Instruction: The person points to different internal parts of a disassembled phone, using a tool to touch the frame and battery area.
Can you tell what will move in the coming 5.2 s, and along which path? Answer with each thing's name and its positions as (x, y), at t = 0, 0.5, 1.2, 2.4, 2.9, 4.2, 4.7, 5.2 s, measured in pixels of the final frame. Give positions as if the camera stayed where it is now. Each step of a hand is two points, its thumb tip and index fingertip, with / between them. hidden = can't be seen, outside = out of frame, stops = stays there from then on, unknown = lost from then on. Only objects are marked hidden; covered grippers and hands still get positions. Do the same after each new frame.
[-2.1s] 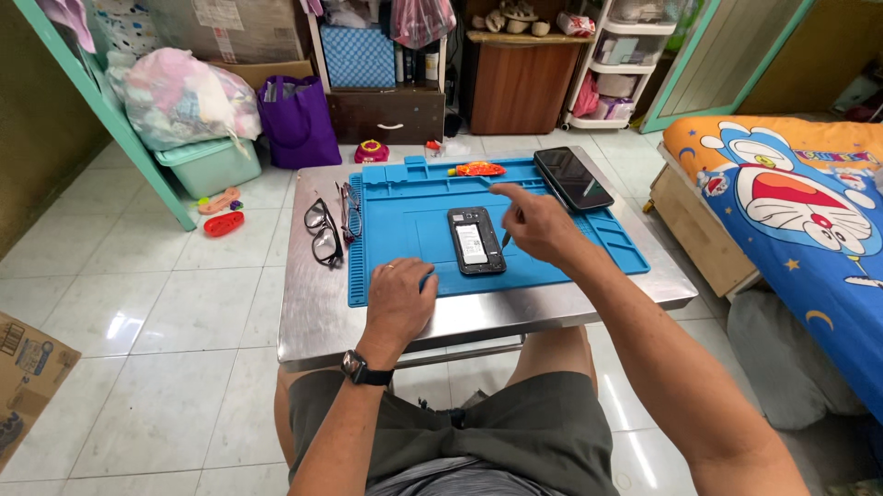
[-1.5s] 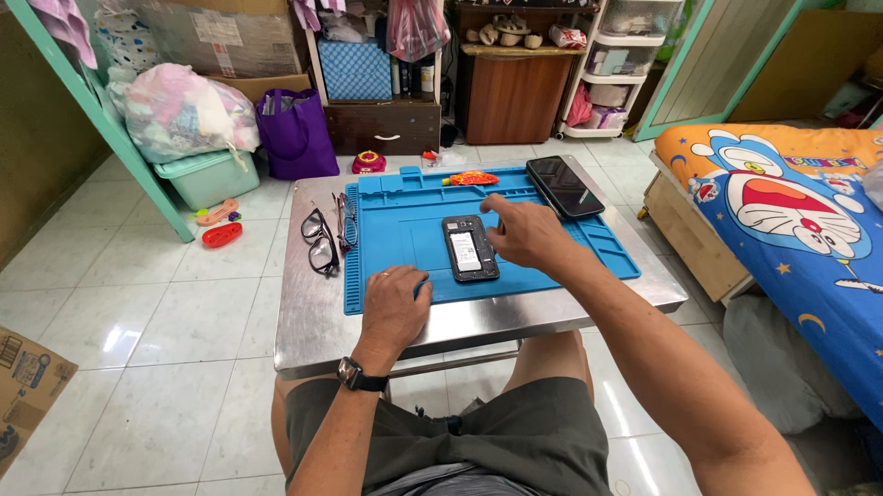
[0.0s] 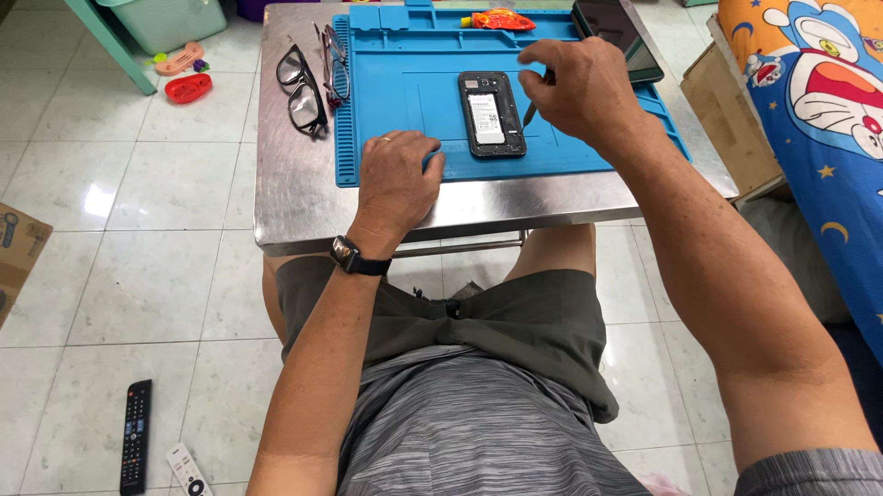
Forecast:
right hand: (524, 70)/(522, 56) (516, 72)/(521, 54) (536, 74)/(518, 53) (519, 81)/(523, 45) (528, 80)/(525, 39) (525, 77)/(523, 43) (529, 67)/(529, 53) (537, 84)/(524, 41)

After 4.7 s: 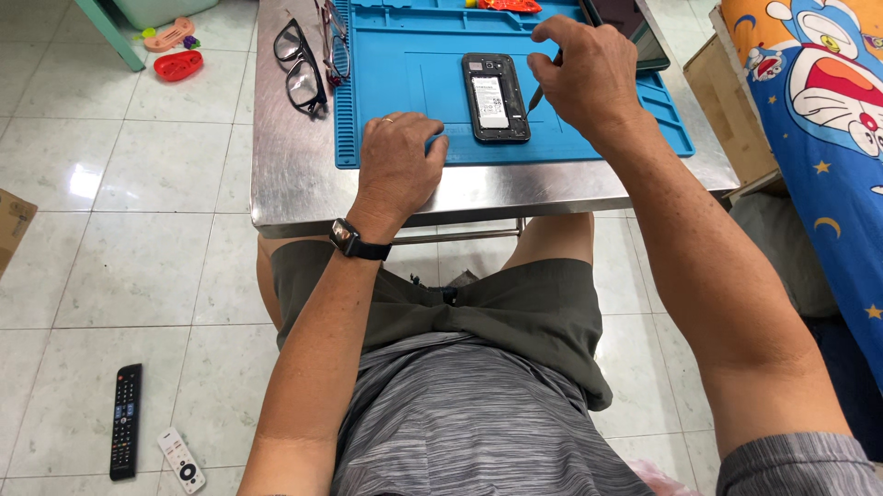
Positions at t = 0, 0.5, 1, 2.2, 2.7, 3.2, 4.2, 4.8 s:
right hand: (535, 49)/(536, 34) (543, 68)/(531, 21) (538, 62)/(516, 21) (540, 70)/(529, 14) (545, 62)/(538, 19) (546, 68)/(536, 28) (547, 79)/(528, 31) (528, 64)/(536, 33)

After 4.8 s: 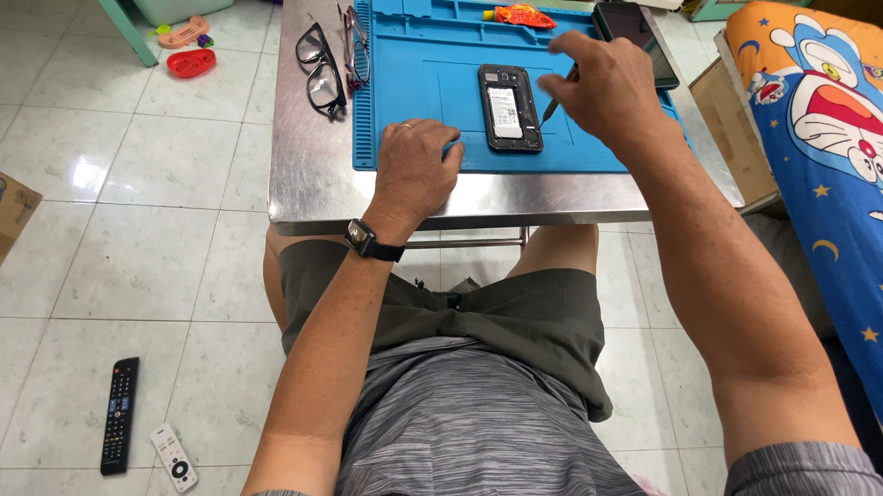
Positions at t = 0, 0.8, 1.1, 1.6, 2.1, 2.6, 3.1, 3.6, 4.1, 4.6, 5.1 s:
left hand: (458, 143)/(459, 142) (457, 143)/(458, 145) (459, 143)/(459, 143) (457, 143)/(456, 149) (457, 142)/(458, 146) (460, 143)/(460, 144) (458, 143)/(459, 145) (500, 172)/(506, 161) (688, 243)/(652, 229) (684, 255)/(642, 239) (680, 268)/(647, 279)
right hand: (543, 76)/(553, 47) (539, 72)/(541, 41) (543, 73)/(545, 41) (543, 66)/(554, 41) (560, 68)/(547, 55) (561, 71)/(534, 38) (537, 66)/(541, 36) (552, 64)/(555, 34) (568, 66)/(544, 33) (549, 75)/(548, 52) (551, 73)/(554, 46)

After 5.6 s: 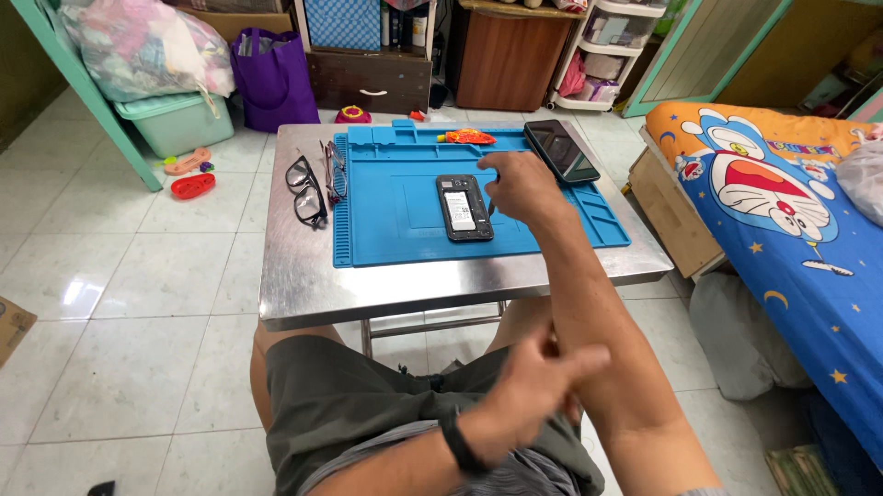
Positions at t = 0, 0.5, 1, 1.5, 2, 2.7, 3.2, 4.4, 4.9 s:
thin precision screwdriver: (495, 197) (497, 198) (491, 202) (490, 193) (498, 193) (520, 209) (517, 207) (470, 200) (496, 199)
left hand: (607, 353)/(586, 349) (616, 383)/(592, 382) (401, 224)/(398, 213) (393, 243)/(381, 229) stops
right hand: (493, 185)/(479, 165) (497, 176)/(488, 163) (487, 177)/(473, 161) (487, 178)/(470, 154) (497, 180)/(482, 152) (522, 192)/(541, 161) (519, 191)/(529, 162) (477, 193)/(447, 172) (491, 186)/(488, 174)

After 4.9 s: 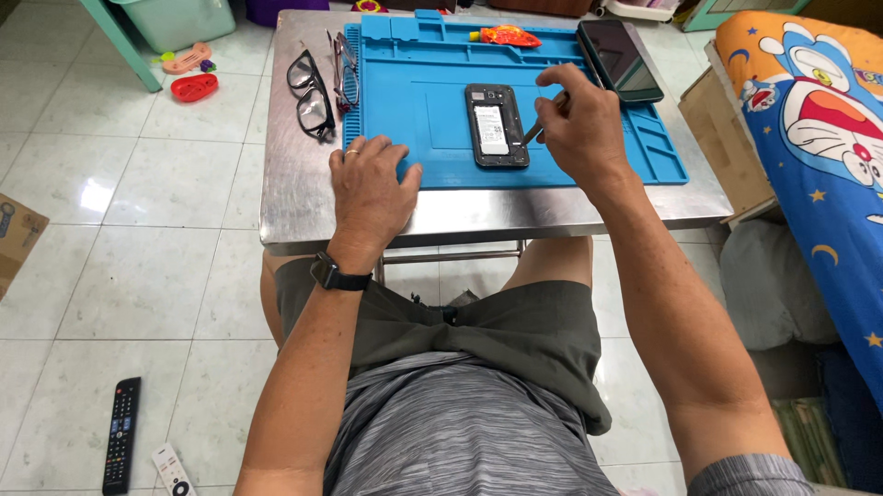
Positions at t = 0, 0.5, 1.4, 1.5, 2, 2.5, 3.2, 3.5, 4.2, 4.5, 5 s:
thin precision screwdriver: (544, 118) (549, 121) (530, 115) (527, 116) (524, 121) (523, 122) (520, 120) (519, 128) (528, 118) stops
right hand: (540, 101)/(537, 85) (546, 107)/(541, 90) (529, 106)/(510, 80) (525, 105)/(504, 85) (525, 115)/(499, 73) (525, 105)/(505, 77) (535, 96)/(506, 63) (508, 100)/(503, 78) (521, 102)/(518, 58) (516, 98)/(518, 67) (516, 95)/(522, 67)

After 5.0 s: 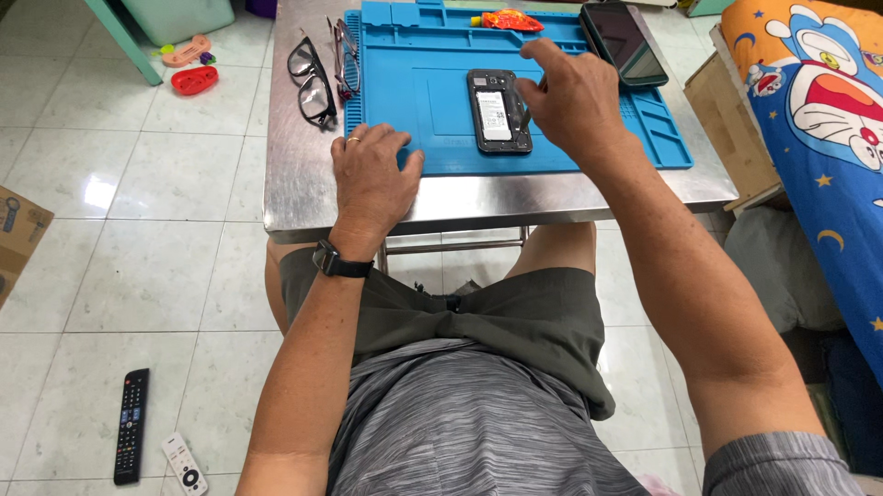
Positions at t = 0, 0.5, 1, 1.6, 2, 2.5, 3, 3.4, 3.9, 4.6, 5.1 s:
thin precision screwdriver: (534, 102) (534, 100) (535, 100) (535, 103) (532, 107) (533, 107) (538, 102) (538, 102) (538, 103) (536, 105) (586, 123)
right hand: (519, 79)/(525, 50) (531, 76)/(514, 43) (532, 80)/(513, 47) (531, 86)/(514, 49) (528, 91)/(514, 55) (533, 94)/(514, 55) (530, 81)/(526, 51) (521, 85)/(525, 51) (531, 84)/(528, 51) (529, 88)/(523, 49) (603, 105)/(617, 73)

